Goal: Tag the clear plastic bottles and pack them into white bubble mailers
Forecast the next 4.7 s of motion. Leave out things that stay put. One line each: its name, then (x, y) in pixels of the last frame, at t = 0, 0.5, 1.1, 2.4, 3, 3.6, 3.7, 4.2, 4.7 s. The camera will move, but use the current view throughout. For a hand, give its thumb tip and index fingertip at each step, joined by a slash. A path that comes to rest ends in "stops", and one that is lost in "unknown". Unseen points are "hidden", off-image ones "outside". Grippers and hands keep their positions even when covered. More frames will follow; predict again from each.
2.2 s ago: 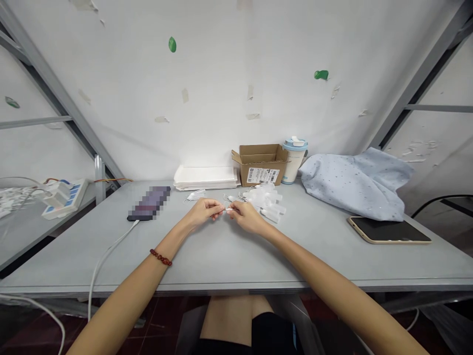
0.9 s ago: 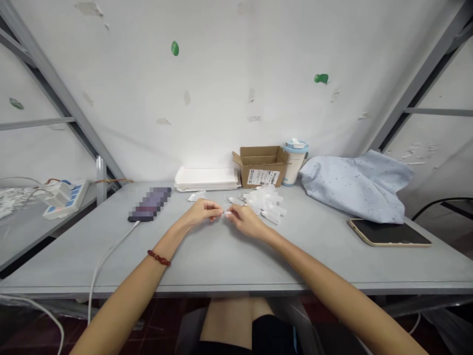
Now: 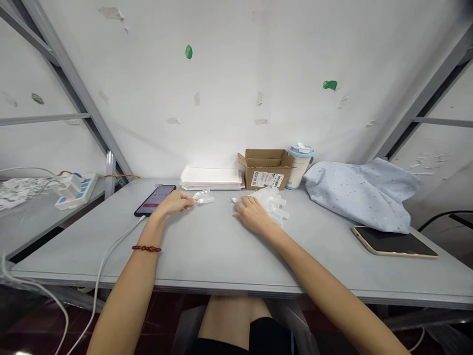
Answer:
left hand: (197, 204)/(195, 206) (192, 205)/(190, 208) (187, 205)/(187, 205) (225, 206)/(222, 210) stops
right hand: (235, 214)/(236, 204) (234, 216)/(236, 210) (235, 213)/(230, 207) (238, 198)/(237, 199) stops

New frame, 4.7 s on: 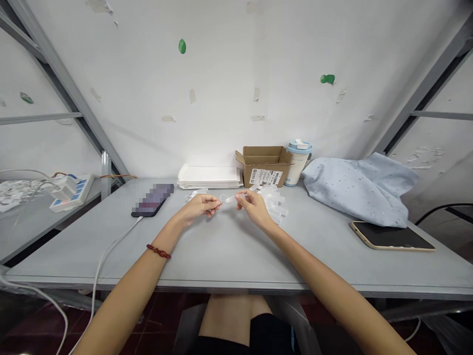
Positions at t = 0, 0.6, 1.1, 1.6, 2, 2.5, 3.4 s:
right hand: (236, 195)/(235, 198) (235, 197)/(234, 201) (236, 199)/(233, 200) (236, 200)/(233, 201) (234, 198)/(232, 200) (234, 202)/(232, 206) (230, 205)/(227, 204)

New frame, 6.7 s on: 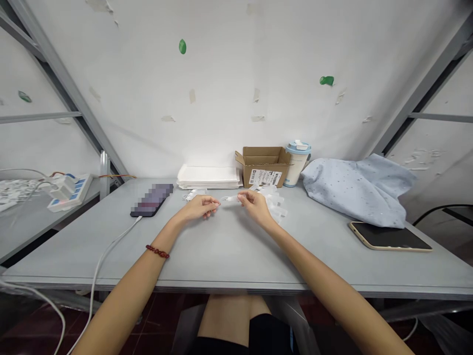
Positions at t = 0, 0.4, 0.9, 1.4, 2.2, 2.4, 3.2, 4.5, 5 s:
small clear plastic bottle with white cap: (233, 199) (231, 200) (230, 200) (230, 201) (230, 206) (230, 205) (228, 208) (220, 213) (203, 205)
left hand: (221, 206)/(221, 206) (222, 203)/(221, 205) (222, 203)/(221, 206) (222, 203)/(221, 206) (224, 207)/(222, 210) (224, 207)/(222, 210) (223, 208)/(221, 211) (214, 215)/(209, 219) (199, 209)/(190, 213)
right hand: (240, 196)/(237, 197) (238, 197)/(235, 199) (237, 197)/(235, 199) (237, 197)/(235, 200) (236, 203)/(232, 206) (235, 203)/(232, 208) (234, 206)/(231, 212) (228, 210)/(229, 211) (253, 200)/(252, 198)

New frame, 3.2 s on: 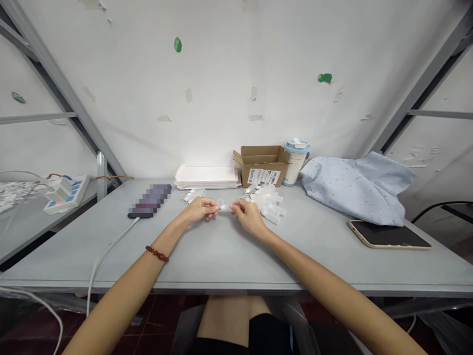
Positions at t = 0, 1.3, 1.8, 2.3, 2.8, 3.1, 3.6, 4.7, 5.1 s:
small clear plastic bottle with white cap: (226, 208) (218, 213) (200, 205) stops
small clear plastic bottle with white cap: hidden hidden hidden hidden (248, 203) (242, 208) (234, 209) stops
left hand: (221, 208)/(219, 211) (212, 215)/(207, 219) (197, 210)/(188, 213) (196, 206)/(186, 211) (198, 200)/(189, 197) (209, 199)/(204, 199) (223, 206)/(222, 211) stops
right hand: (232, 206)/(229, 212) (226, 210)/(227, 211) (252, 200)/(251, 198) (253, 204)/(253, 202) (251, 199)/(249, 201) (242, 197)/(238, 201) (232, 204)/(229, 211) stops

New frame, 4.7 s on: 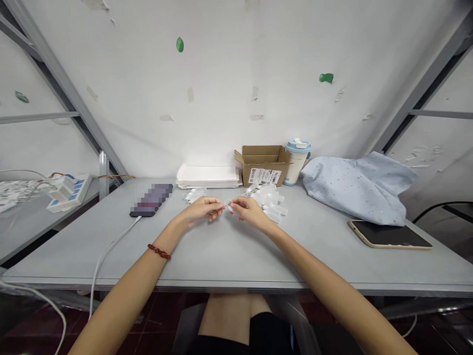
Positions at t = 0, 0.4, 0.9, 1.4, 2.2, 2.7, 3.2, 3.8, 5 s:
small clear plastic bottle with white cap: (232, 209) (232, 209) (232, 209) (232, 209) (231, 209) (230, 211) (229, 210) (201, 192) hidden
left hand: (226, 205)/(224, 212) (226, 204)/(224, 211) (226, 205)/(223, 212) (225, 204)/(223, 211) (226, 207)/(224, 213) (227, 212)/(225, 218) (227, 210)/(224, 218) (195, 190)/(193, 195) (204, 192)/(194, 199)
right hand: (231, 205)/(229, 209) (231, 205)/(229, 210) (231, 205)/(228, 210) (230, 204)/(228, 208) (231, 206)/(227, 206) (229, 211)/(228, 207) (228, 209)/(227, 206) (238, 202)/(235, 200) (241, 210)/(241, 213)

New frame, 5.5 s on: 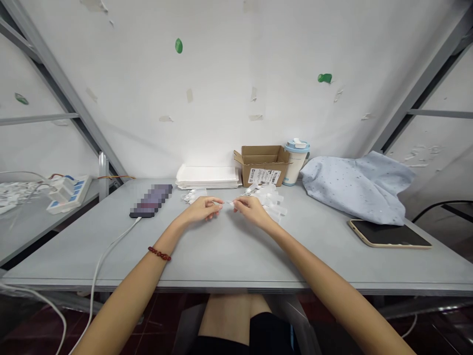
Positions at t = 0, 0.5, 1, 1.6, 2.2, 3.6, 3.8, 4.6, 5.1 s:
small clear plastic bottle with white cap: (233, 205) (234, 205) (233, 205) (232, 205) (233, 206) (232, 209) (232, 208) (202, 185) (198, 193)
left hand: (225, 207)/(225, 206) (225, 205)/(224, 210) (224, 203)/(225, 208) (225, 204)/(225, 210) (225, 204)/(225, 211) (228, 213)/(225, 220) (228, 210)/(224, 217) (195, 187)/(193, 190) (186, 192)/(187, 195)
right hand: (236, 203)/(234, 213) (235, 201)/(236, 213) (230, 203)/(231, 210) (228, 206)/(227, 205) (228, 206)/(228, 207) (228, 214)/(225, 210) (227, 211)/(225, 207) (251, 195)/(247, 193) (258, 199)/(257, 196)

